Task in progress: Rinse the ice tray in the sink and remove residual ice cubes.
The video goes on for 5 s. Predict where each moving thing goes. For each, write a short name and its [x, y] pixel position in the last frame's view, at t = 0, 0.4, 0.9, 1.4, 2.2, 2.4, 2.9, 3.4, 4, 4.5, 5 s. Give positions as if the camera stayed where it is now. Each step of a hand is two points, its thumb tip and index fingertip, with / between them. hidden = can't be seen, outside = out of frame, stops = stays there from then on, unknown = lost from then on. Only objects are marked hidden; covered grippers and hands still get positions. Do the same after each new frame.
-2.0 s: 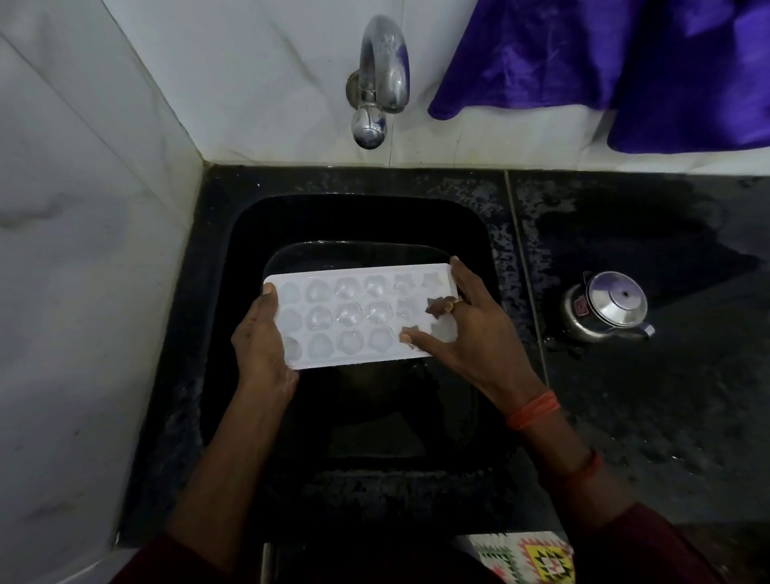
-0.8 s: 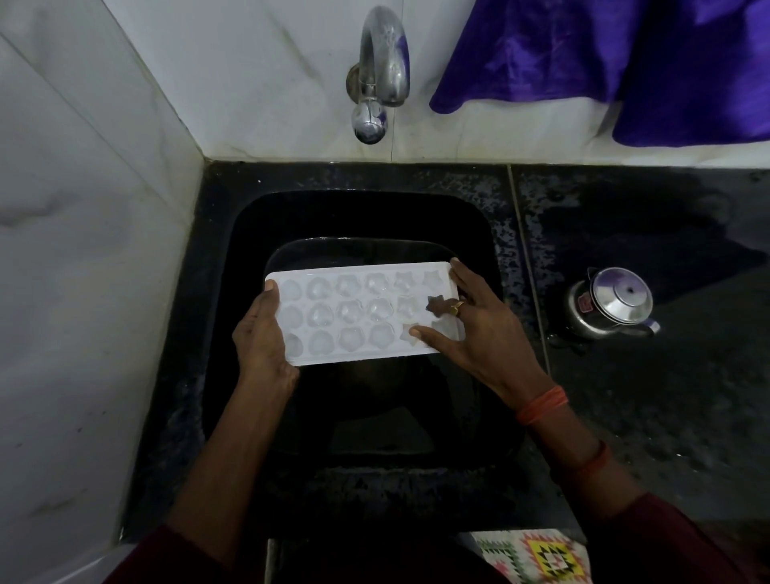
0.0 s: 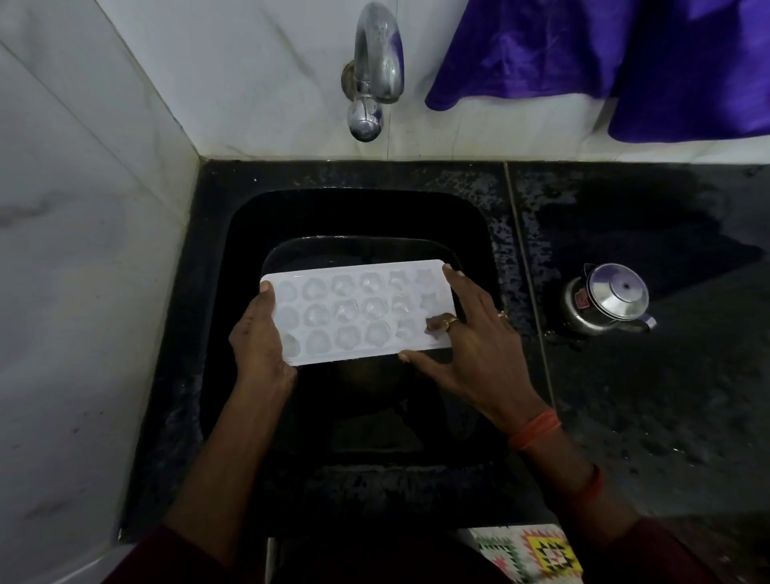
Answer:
right hand: [404, 352]/[432, 331] [409, 354]/[435, 327] [412, 349]/[435, 327] [414, 346]/[441, 324] [414, 349]/[447, 327] [415, 350]/[446, 326] [412, 346]/[438, 319] [405, 348]/[414, 321] [408, 361]/[412, 337] stops

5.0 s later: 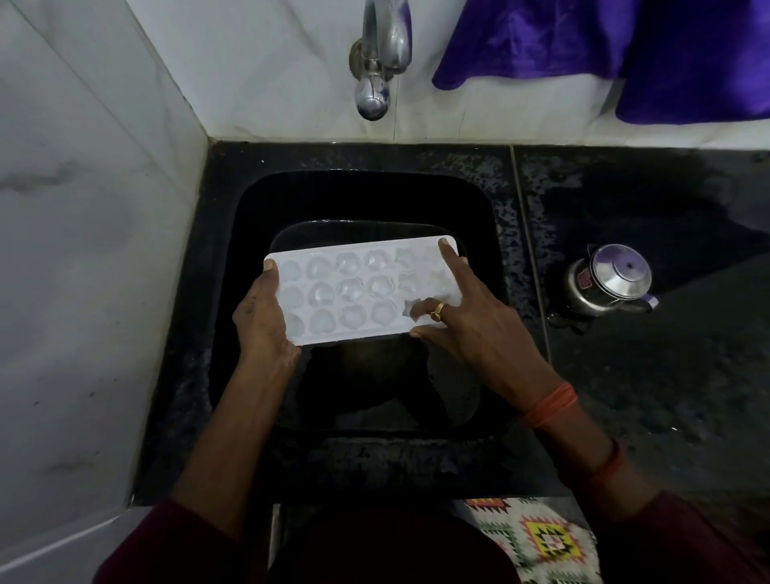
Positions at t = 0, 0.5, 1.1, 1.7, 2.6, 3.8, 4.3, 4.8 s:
right hand: [415, 333]/[417, 311] [412, 324]/[416, 304] [415, 322]/[413, 302] [415, 325]/[409, 303] [410, 322]/[407, 297] [411, 335]/[410, 286] stops

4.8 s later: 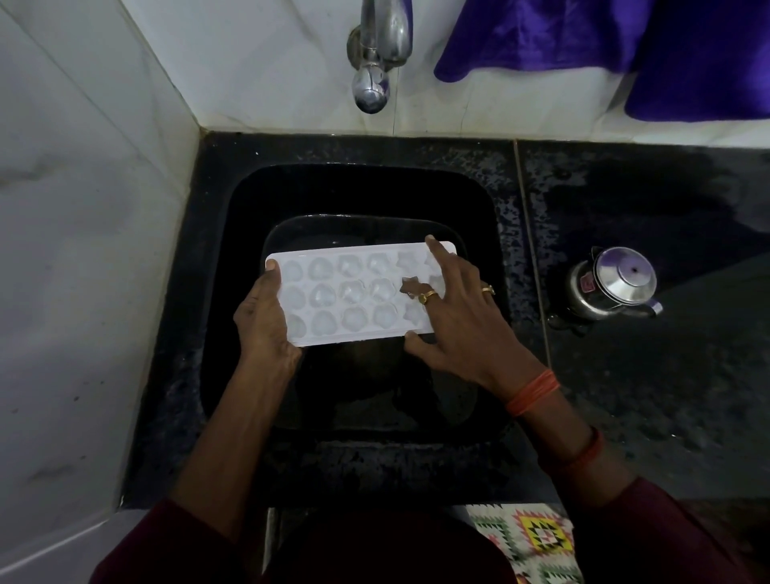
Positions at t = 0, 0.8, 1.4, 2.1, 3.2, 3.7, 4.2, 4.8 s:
right hand: [406, 336]/[405, 284] [409, 340]/[412, 286] [411, 337]/[416, 287] [405, 338]/[414, 293] [410, 354]/[407, 268] [408, 350]/[409, 269] [407, 350]/[408, 265] [405, 349]/[405, 262]

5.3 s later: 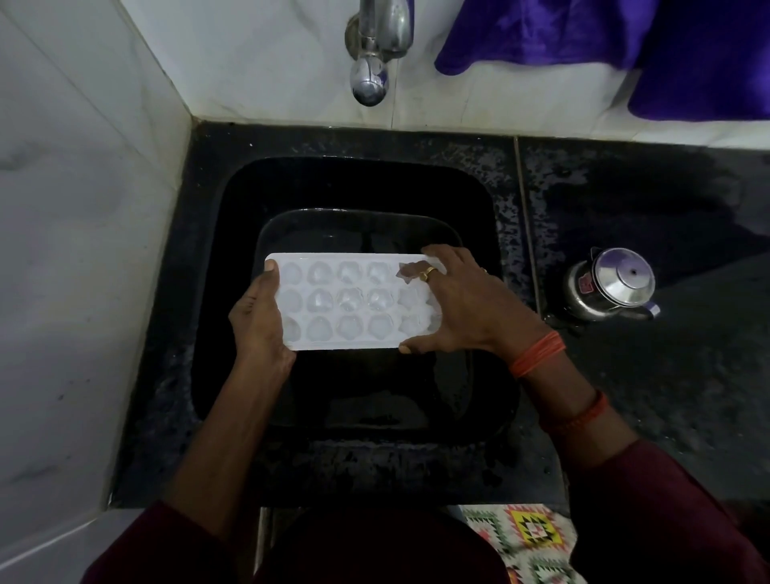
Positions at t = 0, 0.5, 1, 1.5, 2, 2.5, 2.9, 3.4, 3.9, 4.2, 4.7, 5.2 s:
right hand: [400, 352]/[402, 268] [404, 356]/[403, 272] [401, 354]/[401, 270] [401, 354]/[407, 269] [400, 349]/[401, 270] [398, 349]/[395, 265] [405, 355]/[390, 271] [406, 360]/[390, 278] [402, 359]/[381, 280] stops

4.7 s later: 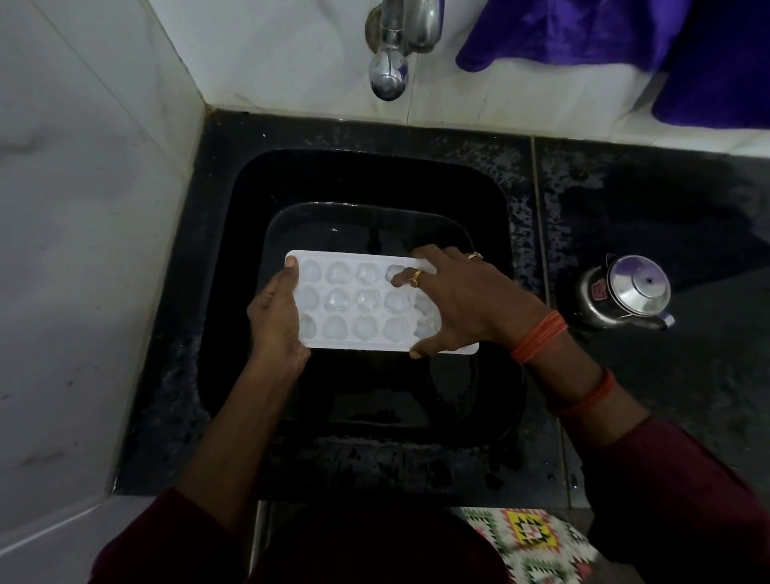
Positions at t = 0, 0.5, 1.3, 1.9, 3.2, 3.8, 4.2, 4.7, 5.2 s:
right hand: [410, 359]/[393, 277] [412, 362]/[393, 280] [416, 360]/[395, 278] [415, 359]/[396, 274] [425, 271]/[412, 266] [424, 271]/[405, 265] [425, 279]/[406, 273] [436, 292]/[413, 286] [425, 305]/[399, 290]

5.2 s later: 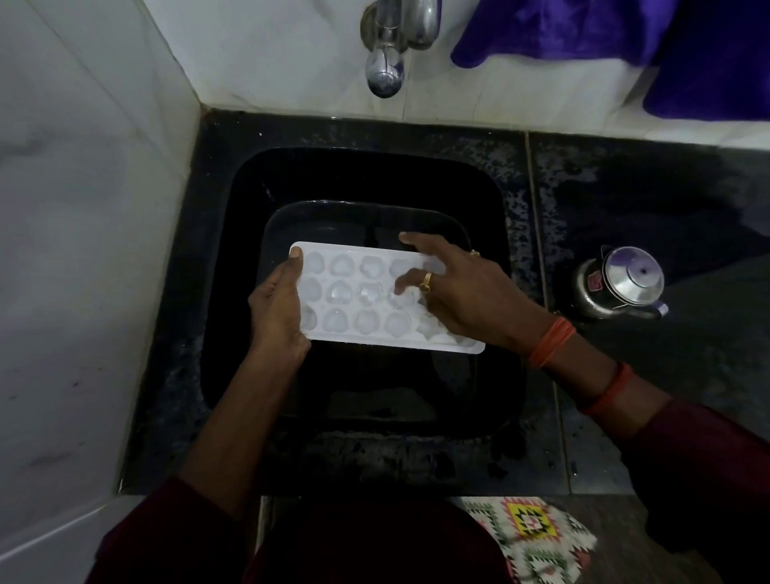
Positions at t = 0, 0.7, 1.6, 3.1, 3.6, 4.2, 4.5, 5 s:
right hand: [426, 299]/[399, 285] [426, 295]/[401, 283] [448, 305]/[407, 301] [431, 297]/[400, 290] [429, 294]/[397, 285] [436, 292]/[399, 284] [432, 309]/[403, 295] [388, 333]/[403, 308]

